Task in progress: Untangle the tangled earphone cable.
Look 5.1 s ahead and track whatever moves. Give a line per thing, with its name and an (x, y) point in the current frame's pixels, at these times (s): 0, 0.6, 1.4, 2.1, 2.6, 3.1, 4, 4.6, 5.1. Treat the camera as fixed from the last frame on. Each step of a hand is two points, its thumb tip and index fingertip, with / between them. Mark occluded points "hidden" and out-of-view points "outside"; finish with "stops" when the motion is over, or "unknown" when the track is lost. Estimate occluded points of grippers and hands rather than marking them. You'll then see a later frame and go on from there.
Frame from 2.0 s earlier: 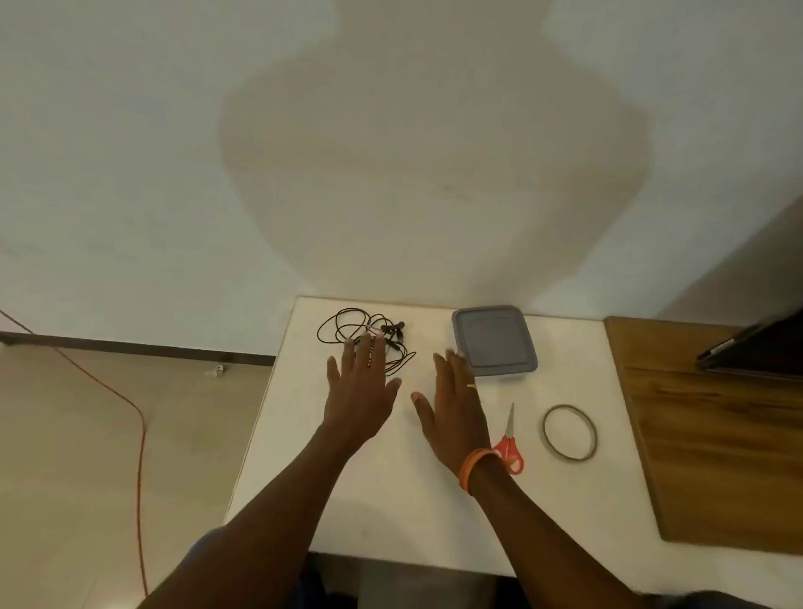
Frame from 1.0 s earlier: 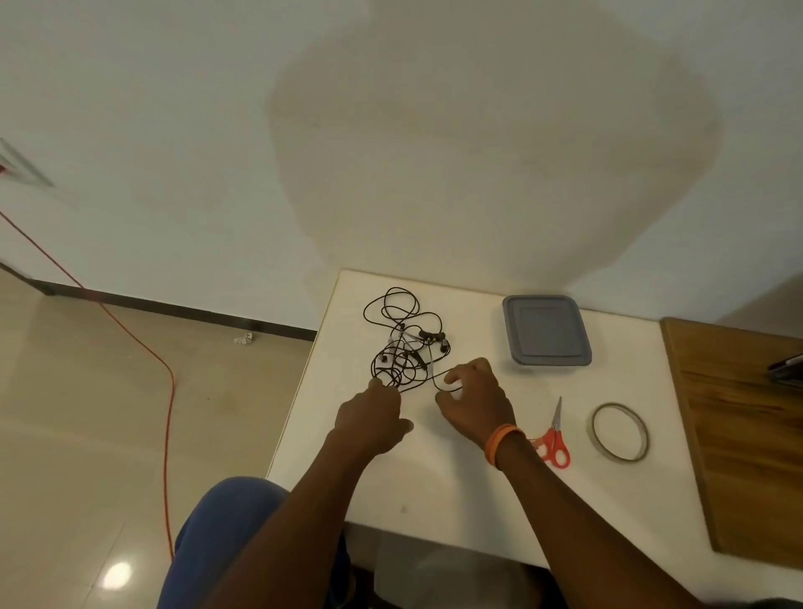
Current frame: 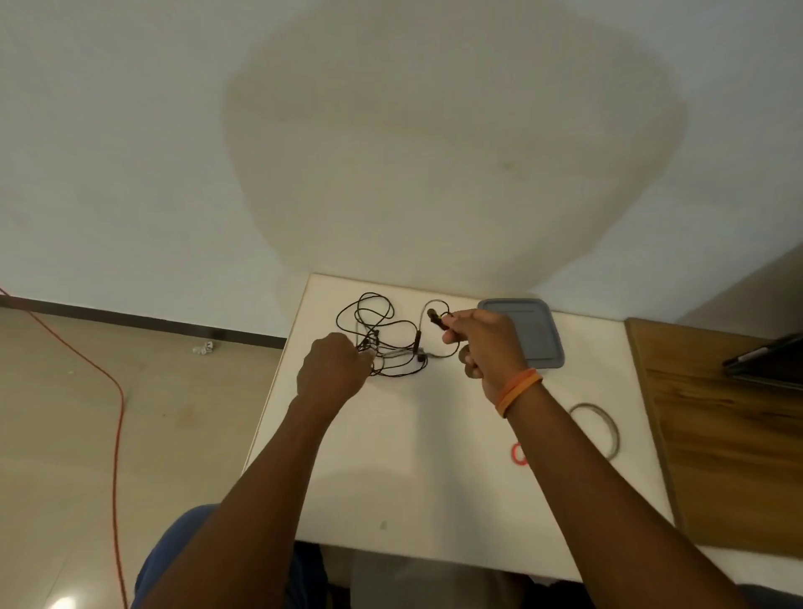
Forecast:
black wired earphones: (399, 352) (452, 414) (443, 467) (429, 449) (437, 423) (454, 422) (426, 443) (433, 426) (468, 406)
left hand: (372, 350)/(352, 374) (463, 416)/(464, 388) (472, 385)/(475, 383) (439, 431)/(440, 437) (417, 415)/(421, 429) (450, 409)/(458, 432) (438, 410)/(441, 421) (432, 404)/(437, 413) (418, 394)/(424, 403)
right hand: (451, 321)/(446, 324) (493, 372)/(469, 386) (464, 396)/(457, 394) (534, 381)/(523, 384) (505, 411)/(498, 423) (459, 431)/(453, 404) (451, 422)/(438, 409) (459, 408)/(441, 373) (506, 371)/(495, 363)

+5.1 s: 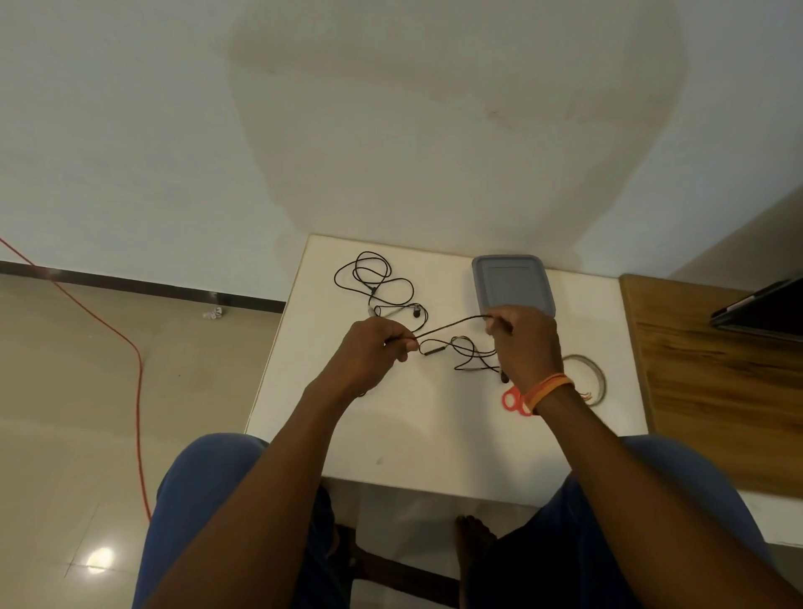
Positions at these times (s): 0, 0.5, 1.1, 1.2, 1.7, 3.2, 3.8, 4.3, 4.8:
black wired earphones: (458, 352) (454, 352) (426, 355) (441, 373) (454, 356) (443, 361) (441, 361) (440, 352) (433, 353)
left hand: (411, 341)/(417, 350) (418, 338)/(422, 348) (423, 350)/(430, 356) (422, 351)/(429, 356) (415, 355)/(420, 356) (422, 321)/(425, 327) (436, 332)/(430, 328) (384, 299)/(384, 311) (409, 316)/(412, 330)
right hand: (495, 320)/(485, 313) (477, 319)/(469, 325) (428, 355)/(423, 344) (442, 352)/(440, 357) (480, 327)/(475, 306) (462, 319)/(451, 320) (461, 319)/(448, 320) (485, 310)/(473, 310) (463, 315)/(452, 320)

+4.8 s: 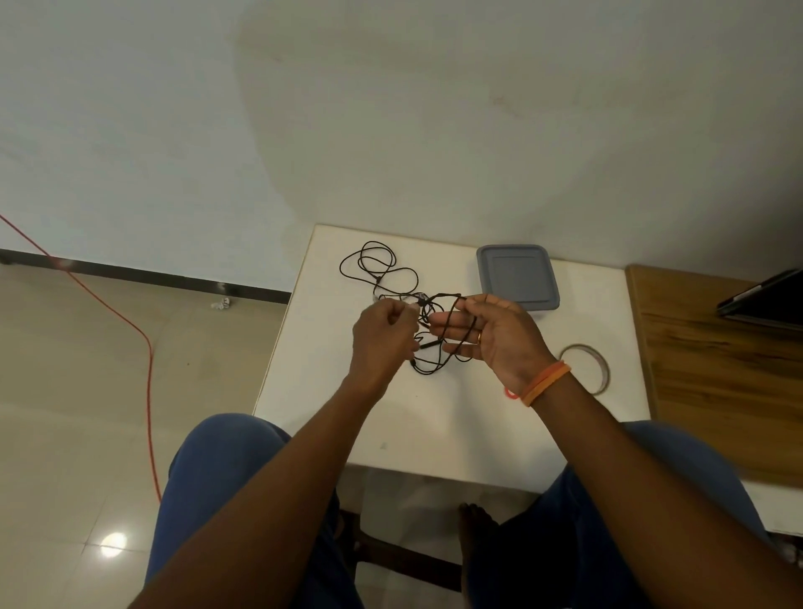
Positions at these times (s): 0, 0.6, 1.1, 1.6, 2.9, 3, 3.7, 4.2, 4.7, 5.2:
black wired earphones: (437, 339) (438, 341) (451, 346) (431, 352) (452, 346) (452, 346) (442, 348) (444, 348) (447, 347) (450, 344)
left hand: (412, 303)/(416, 317) (395, 288)/(398, 292) (384, 300)/(380, 311) (407, 320)/(402, 322) (348, 278)/(346, 270) (339, 283)/(337, 274) (431, 297)/(425, 306) (413, 324)/(426, 313) (423, 335)/(403, 327) (400, 311)/(379, 318)
right hand: (466, 302)/(455, 307) (473, 302)/(466, 307) (491, 302)/(482, 312) (443, 307)/(428, 323) (477, 295)/(476, 301) (472, 298)/(476, 310) (466, 311)/(457, 305) (481, 305)/(471, 301) (482, 308)/(475, 303) (501, 298)/(492, 304)

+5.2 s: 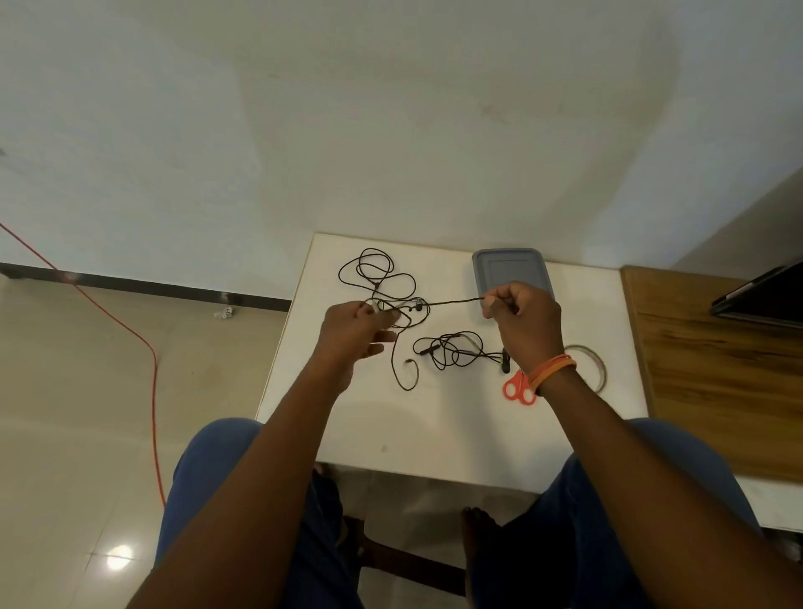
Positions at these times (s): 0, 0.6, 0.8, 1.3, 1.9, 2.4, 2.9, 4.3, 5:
black wired earphones: (447, 347) (442, 355) (444, 355) (446, 353) (442, 351) (441, 359) (459, 352) (474, 356) (472, 360)
left hand: (397, 315)/(377, 323) (365, 339)/(371, 338) (404, 332)/(414, 316) (440, 343)/(435, 342) (370, 312)/(371, 308) (432, 339)/(425, 303) (410, 335)/(414, 343) (416, 320)/(422, 328) (420, 318)/(424, 326)
right hand: (496, 300)/(486, 306) (462, 309)/(456, 315) (460, 307)/(453, 314) (460, 305)/(451, 308) (459, 308)/(455, 314) (445, 322)/(444, 327) (481, 307)/(480, 306) (514, 311)/(511, 322) (489, 309)/(474, 306)

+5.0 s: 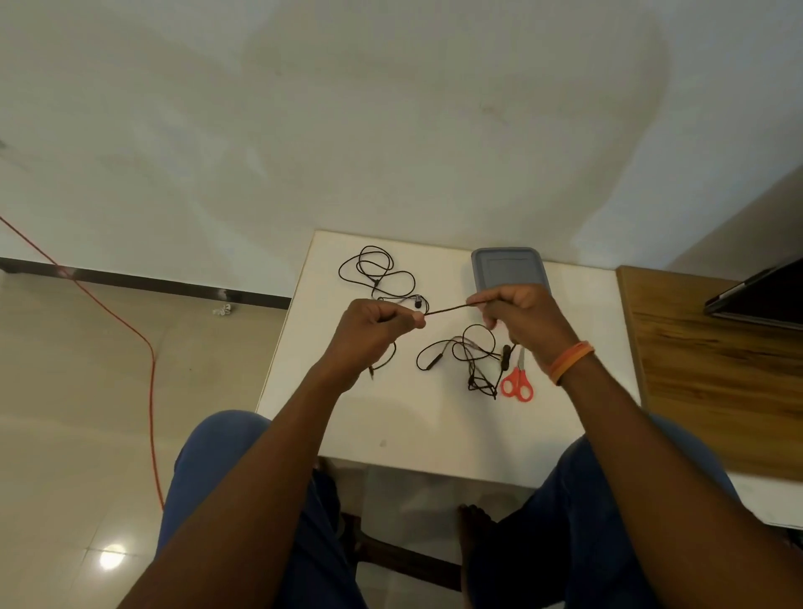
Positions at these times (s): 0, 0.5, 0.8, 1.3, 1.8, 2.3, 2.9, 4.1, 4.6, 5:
black wired earphones: (470, 355) (470, 356) (460, 360) (463, 362) (446, 371) (449, 369) (453, 374) (453, 378) (456, 363) (450, 363)
left hand: (419, 313)/(423, 321) (412, 311)/(417, 321) (428, 329)/(438, 338) (416, 321)/(425, 332) (422, 320)/(432, 331) (423, 335)/(432, 348) (413, 347)/(422, 363) (423, 340)/(430, 335) (343, 347)/(352, 355) (336, 378)/(337, 374)
right hand: (488, 305)/(473, 302) (498, 284)/(485, 291) (449, 338)/(443, 297) (500, 296)/(496, 311) (433, 332)/(425, 324) (460, 328)/(453, 332) (463, 347)/(463, 348) (447, 343)/(444, 350) (461, 348)/(461, 349) (463, 348)/(464, 351)

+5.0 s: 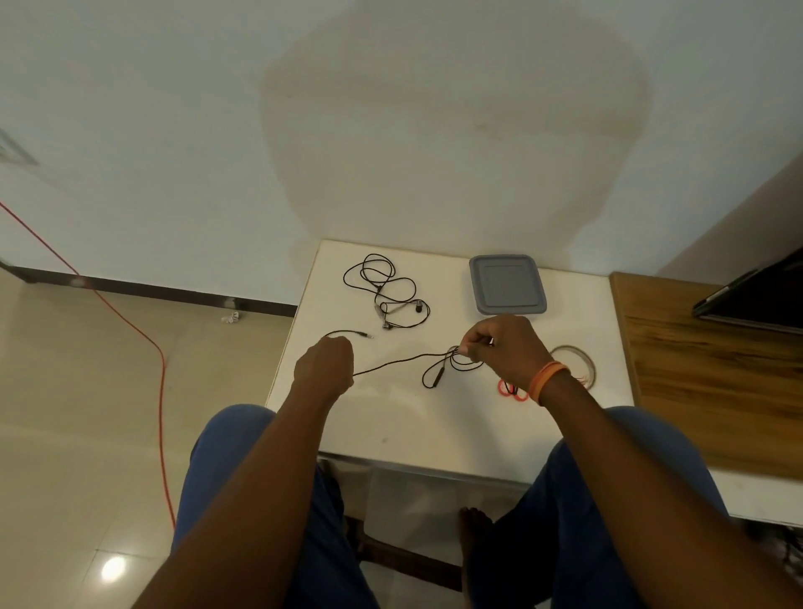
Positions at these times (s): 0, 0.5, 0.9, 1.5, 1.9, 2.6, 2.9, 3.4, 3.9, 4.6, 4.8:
black wired earphones: (449, 363) (441, 369) (478, 374) (481, 372) (485, 363) (462, 310) (459, 308) (481, 325) (475, 332) (462, 339) (471, 332)
left hand: (342, 378)/(343, 374) (421, 355)/(432, 361) (343, 337)/(357, 343) (395, 330)/(384, 292) (439, 305)/(455, 298) (385, 218)/(412, 217) (404, 259)/(413, 266) (485, 336)/(481, 318) (465, 312)/(472, 305) (493, 262)/(494, 269) (505, 255)/(511, 265)
right hand: (462, 347)/(462, 350) (441, 353)/(444, 358) (478, 343)/(478, 348) (483, 324)/(479, 326) (490, 326)/(481, 312) (521, 325)/(521, 305) (514, 314)/(514, 291) (493, 306)/(495, 282) (495, 306)/(497, 289) (480, 293)/(493, 262) (486, 284)/(498, 254)

